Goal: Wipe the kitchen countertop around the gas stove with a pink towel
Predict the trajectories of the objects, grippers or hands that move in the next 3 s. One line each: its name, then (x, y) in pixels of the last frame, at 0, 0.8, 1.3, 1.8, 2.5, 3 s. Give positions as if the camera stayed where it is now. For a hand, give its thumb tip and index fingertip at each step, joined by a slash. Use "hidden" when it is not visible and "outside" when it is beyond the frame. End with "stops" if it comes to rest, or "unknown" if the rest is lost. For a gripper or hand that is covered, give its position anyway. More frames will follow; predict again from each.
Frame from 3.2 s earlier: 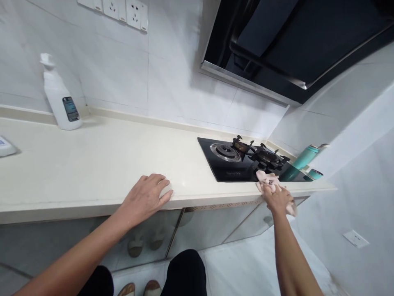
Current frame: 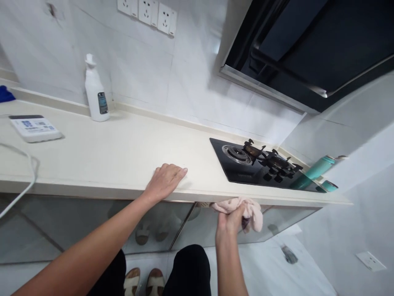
pink towel: (241, 210) (242, 214) (190, 193) (134, 190) (149, 194) (150, 190)
left hand: (185, 171)/(183, 178) (180, 169)/(181, 177) (177, 175)/(180, 173) (135, 201)/(136, 178) (146, 173)/(148, 167) (151, 210)/(156, 186)
right hand: (243, 201)/(234, 188) (225, 215)/(231, 206) (186, 206)/(196, 187) (129, 215)/(125, 185) (173, 181)/(171, 173) (179, 186)/(174, 183)

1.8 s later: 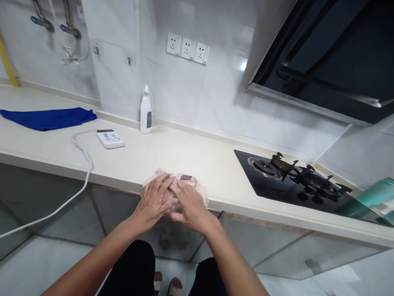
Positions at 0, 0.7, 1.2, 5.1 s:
pink towel: (175, 190) (184, 195) (186, 192) (98, 179)
left hand: (176, 200)/(176, 180) (182, 177)/(183, 172) (187, 210)/(190, 189) (99, 186)/(98, 173)
right hand: (170, 211)/(168, 185) (205, 186)/(203, 179) (210, 191)/(205, 188) unknown

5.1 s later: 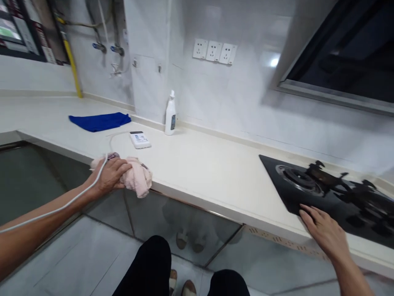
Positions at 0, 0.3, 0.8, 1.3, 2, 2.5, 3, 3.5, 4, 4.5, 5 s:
pink towel: (130, 173) (152, 181) (243, 214) (286, 232) (295, 233) (357, 240) (232, 193) (272, 199) (271, 183) (254, 156) (195, 144)
left hand: (131, 180)/(131, 168) (154, 187)/(155, 176) (246, 220)/(252, 210) (279, 228)/(284, 221) (296, 230)/(295, 203) (200, 173)/(197, 169) (200, 177)/(198, 172) (198, 177)/(199, 174) (199, 179)/(200, 179) (197, 175)/(201, 175) (194, 173)/(199, 175)

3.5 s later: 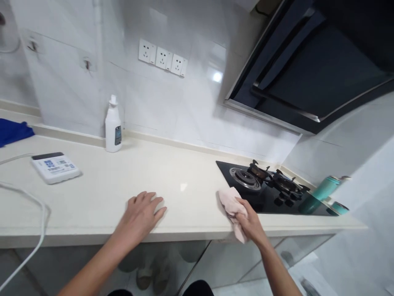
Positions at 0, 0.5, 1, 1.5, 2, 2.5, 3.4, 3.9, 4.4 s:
pink towel: (233, 209) (229, 191) (212, 166) (152, 163) (188, 167) (224, 201) (144, 199) (217, 214) (226, 200)
left hand: (160, 208)/(161, 203) (161, 210)/(162, 209) (158, 206)/(164, 204) (155, 205)/(161, 205) (120, 206)/(124, 202) (122, 203)/(117, 197) (117, 199)/(114, 196) (119, 202)/(116, 198) (118, 204)/(115, 201)
right hand: (238, 214)/(236, 201) (225, 193)/(230, 187) (208, 168)/(213, 163) (148, 167)/(152, 157) (191, 171)/(190, 169) (228, 210)/(227, 196) (135, 213)/(134, 197) (214, 210)/(214, 199) (220, 200)/(222, 193)

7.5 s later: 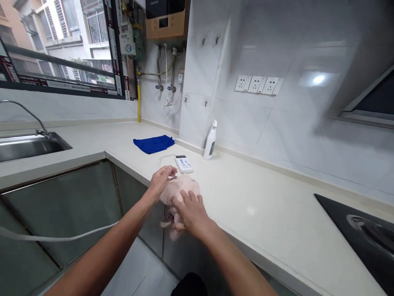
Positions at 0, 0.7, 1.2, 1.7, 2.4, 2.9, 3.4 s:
pink towel: (179, 200) (218, 222) outside (360, 251) (281, 228) outside outside
left hand: (173, 165)/(176, 173) (199, 186)/(197, 188) (206, 188)/(203, 189) (204, 187)/(201, 188) stops
right hand: (171, 227)/(171, 198) (220, 242)/(216, 215) outside/(363, 295) (391, 280)/(370, 256) (277, 233)/(279, 213) outside/(385, 291) outside

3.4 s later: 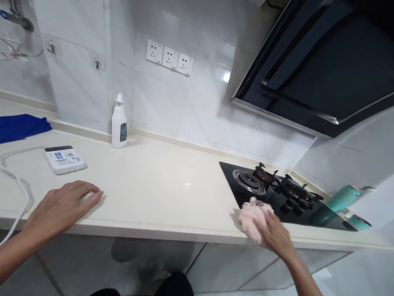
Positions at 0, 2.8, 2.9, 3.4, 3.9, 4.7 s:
pink towel: (254, 219) (177, 165) (160, 165) (165, 179) (210, 163) (231, 223)
left hand: (99, 194)/(96, 193) (91, 195)/(92, 197) (91, 194)/(91, 196) (75, 198)/(72, 200) (70, 188)/(69, 191) (80, 189)/(76, 189)
right hand: (259, 223)/(257, 211) (171, 168)/(178, 162) (153, 172)/(161, 163) (169, 186)/(165, 178) (208, 166)/(209, 161) (233, 235)/(232, 219)

